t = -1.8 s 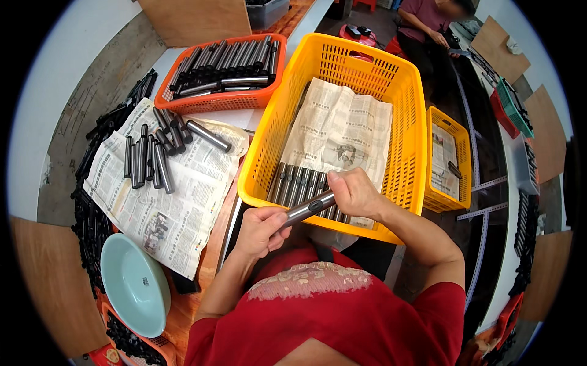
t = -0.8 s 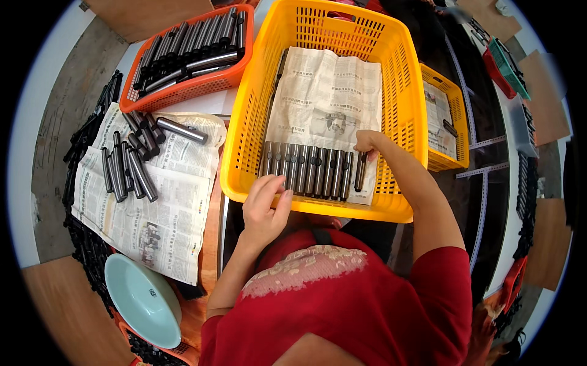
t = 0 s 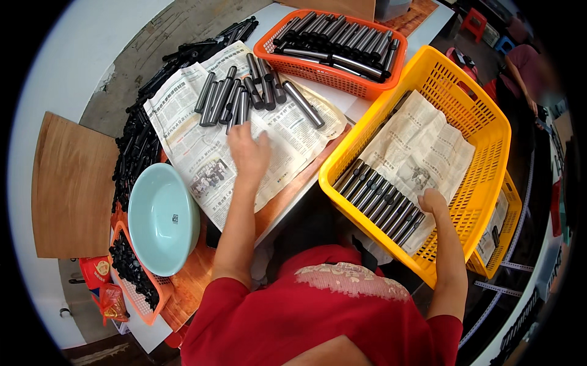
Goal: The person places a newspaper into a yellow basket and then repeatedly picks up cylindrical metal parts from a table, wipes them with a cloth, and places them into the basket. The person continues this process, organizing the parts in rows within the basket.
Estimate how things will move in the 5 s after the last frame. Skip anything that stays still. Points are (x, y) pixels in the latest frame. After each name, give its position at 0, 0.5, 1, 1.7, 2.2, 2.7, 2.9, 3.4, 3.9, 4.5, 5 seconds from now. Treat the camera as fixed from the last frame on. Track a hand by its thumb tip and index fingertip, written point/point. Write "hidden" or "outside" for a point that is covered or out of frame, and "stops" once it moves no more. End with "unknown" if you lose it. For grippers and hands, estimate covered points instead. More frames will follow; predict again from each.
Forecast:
gray metal cylinder: (244, 110) (263, 135) (331, 191) (370, 225) (384, 232) (381, 226) (387, 213) (385, 218) (431, 196) (411, 237) (411, 237)
left hand: (261, 133)/(249, 123) (260, 154)/(268, 146) (343, 212)/(348, 190) (342, 211)/(358, 217) (359, 234)/(365, 233) (368, 238)/(365, 227) (366, 226)/(371, 216) (368, 230)/(371, 207) (370, 213)/(373, 183) (361, 210)/(369, 188) (313, 135)/(308, 122)
right hand: (418, 197)/(425, 199) (411, 187)/(417, 189) (348, 231)/(365, 209) (399, 235)/(414, 221) (413, 223)/(417, 230) (417, 202)/(412, 219) (406, 215)/(412, 209) (395, 237)/(412, 214) (440, 189)/(445, 183) (423, 222)/(420, 227) (426, 224)/(426, 226)

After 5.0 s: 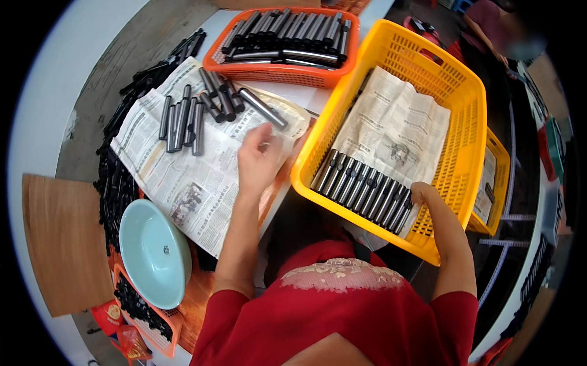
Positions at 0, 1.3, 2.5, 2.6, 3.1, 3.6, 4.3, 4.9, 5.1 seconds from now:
gray metal cylinder: (263, 108) (332, 186) (387, 229) (389, 228) (402, 224) (428, 208) (418, 214) stops
left hand: (277, 139)/(269, 126) (284, 160)/(292, 157) (356, 239)/(352, 225) (357, 237)/(353, 223) (356, 222)/(358, 218) (372, 209)/(370, 186) (338, 191)/(339, 179) (329, 187)/(330, 180) (308, 179)/(312, 173)
right hand: (416, 197)/(416, 200) (358, 214)/(375, 199) (403, 189)/(401, 216) (402, 188)/(401, 216) (407, 184)/(402, 202) (414, 168)/(411, 175) (421, 195)/(420, 199) (420, 194)/(420, 195) (415, 184)/(409, 183)

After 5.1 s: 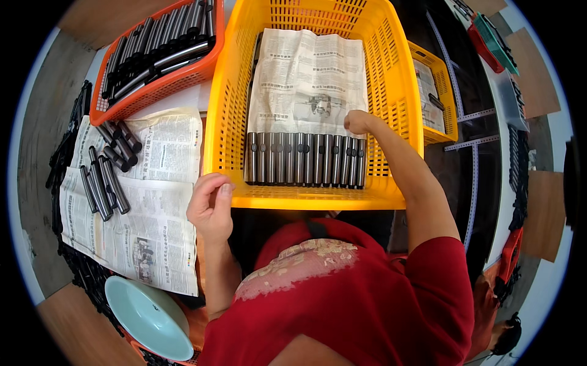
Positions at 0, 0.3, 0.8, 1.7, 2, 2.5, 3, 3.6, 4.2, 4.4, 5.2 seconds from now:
gray metal cylinder: (116, 187) (116, 187) (116, 187) (116, 187) (116, 187) (116, 187) (116, 187) (116, 187) (116, 187) (112, 180) (182, 198)
left hand: (225, 185)/(225, 179) (226, 185)/(226, 178) (227, 186)/(227, 179) (229, 186)/(229, 179) (229, 186)/(230, 180) (232, 187)/(231, 179) (232, 187)/(233, 181) (236, 187)/(233, 180) (199, 174)/(193, 166) (131, 179)/(114, 179) (210, 224)/(206, 190)
right hand: (353, 128)/(347, 129) (355, 133)/(350, 134) (346, 132)/(340, 133) (326, 134)/(315, 132) (326, 134)/(319, 134) (305, 132)/(298, 129) (291, 136)/(280, 129) (277, 138)/(263, 131) (272, 138)/(256, 128) (278, 137)/(264, 130) (240, 235)/(231, 215)

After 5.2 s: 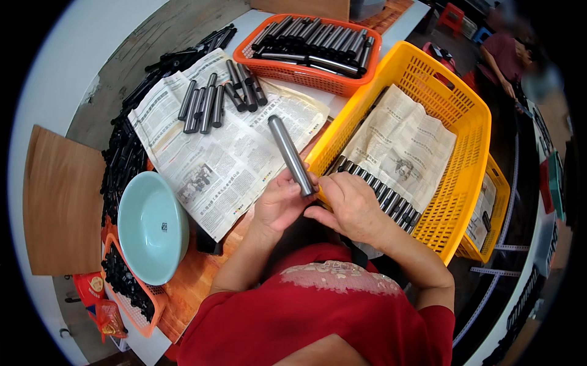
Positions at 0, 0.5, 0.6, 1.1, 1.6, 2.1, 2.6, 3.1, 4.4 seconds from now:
gray metal cylinder: (291, 156) (334, 213) (339, 228) (370, 237) (395, 202) (373, 159) (337, 162) stops
left hand: (295, 188)/(307, 165) (294, 194)/(308, 189) (309, 208)/(319, 208) (347, 241)/(344, 235) (376, 214)/(366, 204) (349, 170)/(346, 159) (329, 167)/(333, 160) (330, 168)/(331, 161) (326, 170)/(328, 163)
right hand: (315, 209)/(323, 189) (360, 237)/(372, 221) (360, 248)/(377, 233) (404, 240)/(414, 244) (429, 179)/(418, 203) (392, 140)/(391, 155) (343, 144)/(345, 154) (352, 157)/(360, 160) (408, 217)/(412, 216)

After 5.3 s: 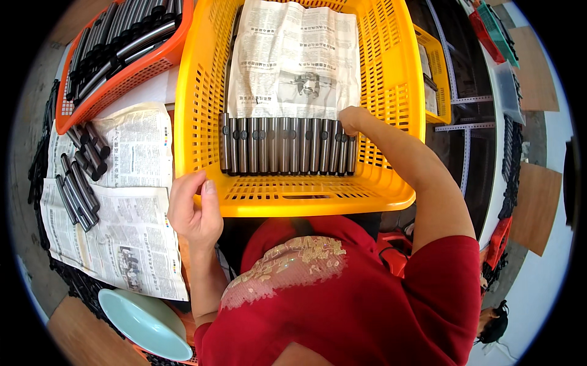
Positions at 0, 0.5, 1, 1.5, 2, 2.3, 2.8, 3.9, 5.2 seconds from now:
right hand: (353, 132)/(351, 128) (351, 133)/(353, 134) (358, 130)/(357, 130) (338, 126)/(337, 121) (302, 128)/(305, 114) (297, 138)/(302, 119) (251, 132)/(249, 116) (236, 158)/(222, 136) unknown

